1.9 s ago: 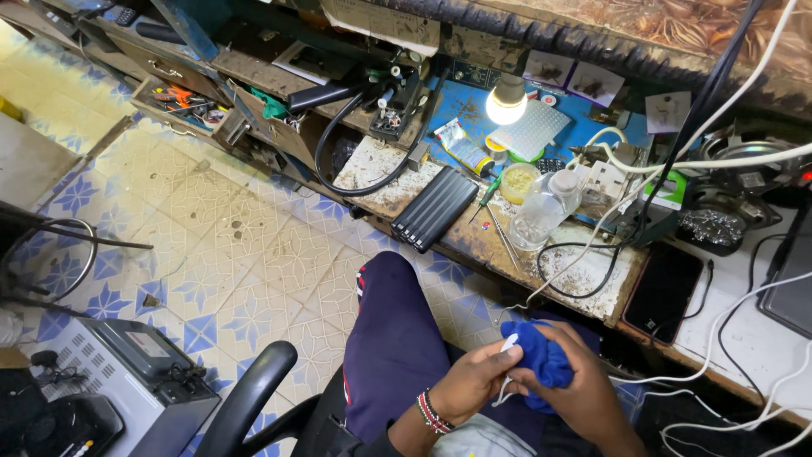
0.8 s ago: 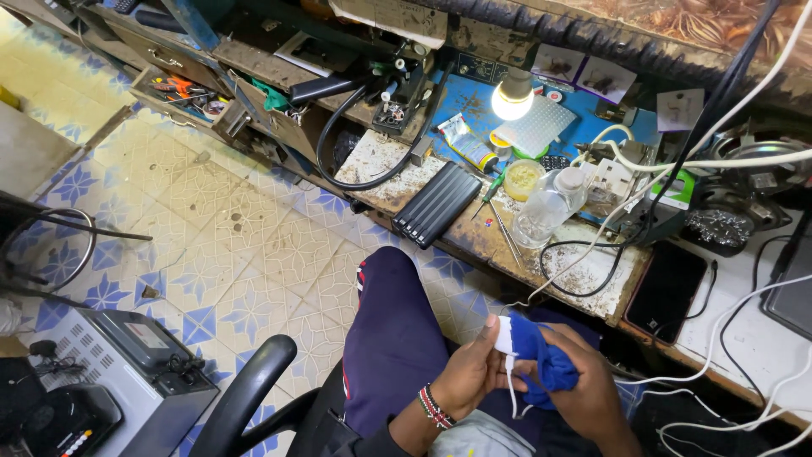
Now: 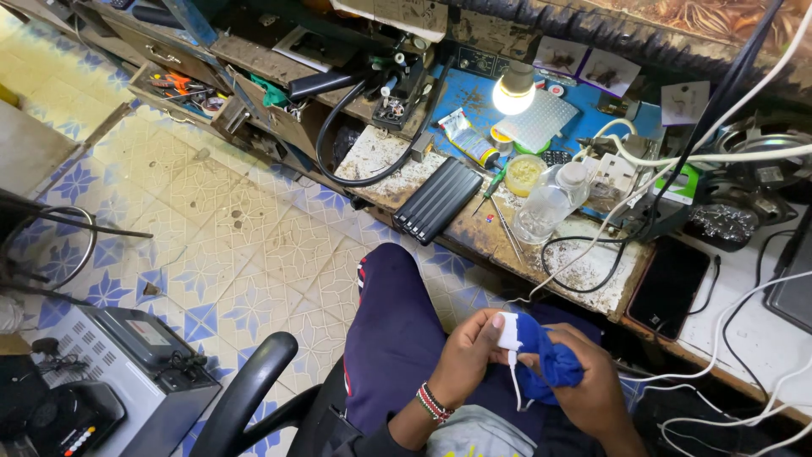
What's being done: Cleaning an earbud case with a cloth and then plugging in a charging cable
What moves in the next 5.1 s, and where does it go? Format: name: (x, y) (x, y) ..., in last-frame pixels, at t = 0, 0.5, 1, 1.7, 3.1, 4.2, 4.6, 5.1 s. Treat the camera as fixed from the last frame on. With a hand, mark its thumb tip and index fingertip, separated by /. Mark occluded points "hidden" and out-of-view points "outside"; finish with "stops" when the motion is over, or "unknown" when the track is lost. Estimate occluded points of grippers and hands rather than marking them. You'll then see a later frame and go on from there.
white earbud case: (507, 331) (505, 328) (511, 330) (517, 333) (514, 352) (510, 346) (517, 353) (512, 343)
blue cloth: (547, 357) (549, 360) (566, 348) (574, 346) (555, 353) (537, 351) (550, 352) (554, 349)
white charging cable: (518, 396) (519, 392) (541, 391) (541, 390) (532, 407) stops
left hand: (501, 317)/(514, 323) (509, 326)/(512, 322) (514, 330)/(519, 329) (517, 329)/(527, 326) (536, 367)/(534, 352) (529, 361)/(524, 350) (532, 361)/(533, 356) (529, 354)/(531, 338)
right hand: (523, 358)/(527, 346) (526, 354)/(533, 358) (542, 344)/(543, 336) (564, 330)/(567, 327) (532, 349)/(533, 333) (528, 375)/(530, 331) (528, 349)/(534, 338) (532, 348)/(536, 329)

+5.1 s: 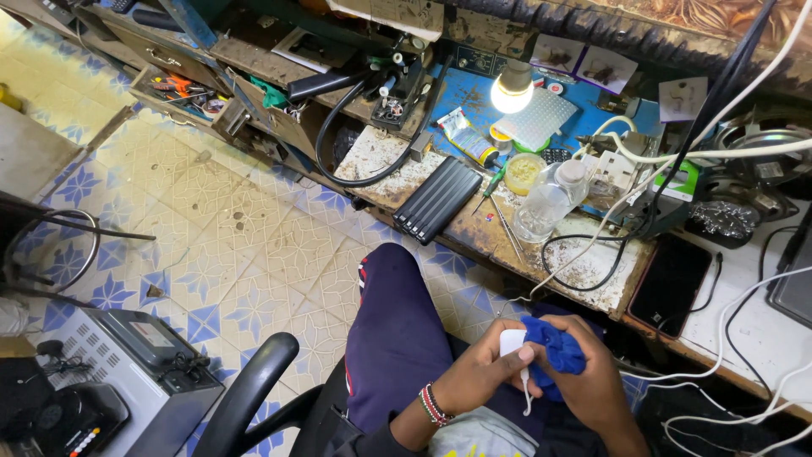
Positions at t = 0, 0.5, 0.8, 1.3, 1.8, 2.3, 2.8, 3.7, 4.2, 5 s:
white charging cable: (528, 402) (522, 400) (523, 400) (525, 409) (511, 412) (500, 415) (494, 415) stops
left hand: (529, 353)/(531, 337) (523, 346)/(525, 335) (523, 345)/(526, 341) (528, 353)/(532, 342) (517, 338)/(523, 341) (518, 338)/(521, 350) (521, 338)/(520, 350) (520, 337)/(522, 354) stops
right hand: (532, 347)/(537, 328) (521, 363)/(524, 322) (525, 356)/(527, 339) (544, 341)/(546, 344) (569, 326)/(572, 328) (564, 327)/(567, 329) (560, 327)/(563, 328) stops

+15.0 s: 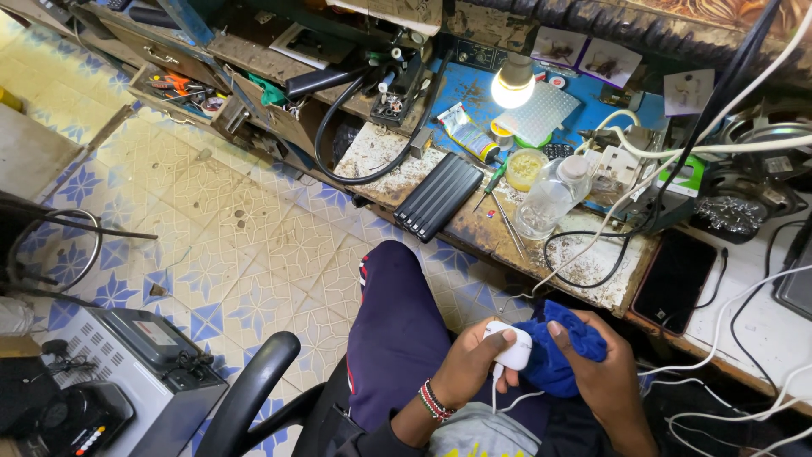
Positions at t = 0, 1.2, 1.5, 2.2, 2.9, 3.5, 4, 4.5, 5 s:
blue cloth: (558, 349) (560, 349) (560, 349) (560, 349) (560, 349) (559, 350) (559, 350) (564, 350) (757, 243)
right hand: (554, 325)/(554, 322) (554, 325)/(554, 323) (554, 326)/(557, 323) (555, 325)/(557, 323) (553, 325)/(553, 321) (553, 325)/(553, 322) (552, 325)/(553, 322) (562, 325)/(564, 323) outside/(624, 224)

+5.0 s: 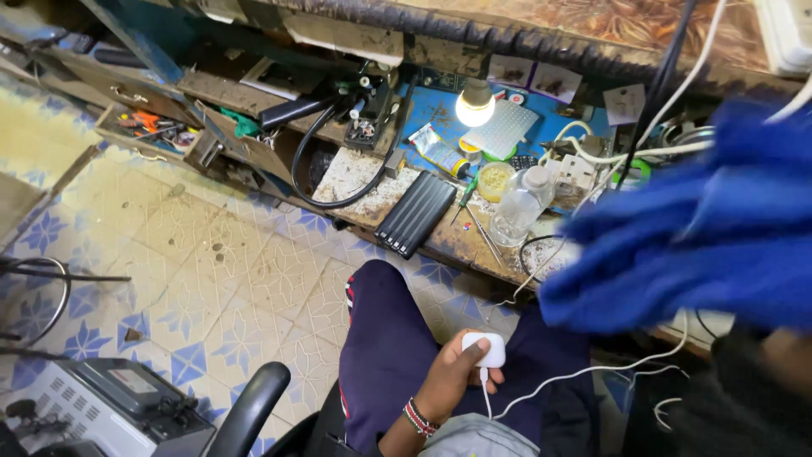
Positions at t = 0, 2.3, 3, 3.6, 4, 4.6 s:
white earbud case: (483, 349) outside outside (736, 201) stops
blue cloth: (691, 235) (447, 84) stops
white charging cable: (491, 413) outside (732, 358) (733, 308) stops
left hand: (486, 343)/(492, 347) (559, 379)/(584, 377) (503, 334)/(521, 334) (527, 332)/(542, 331) (525, 334)/(540, 331) (517, 331)/(532, 332)
right hand: (720, 131)/(571, 226) outside (723, 236)/(734, 210) (629, 315)/(637, 303) (629, 316)/(630, 309) (709, 228)/(708, 224)

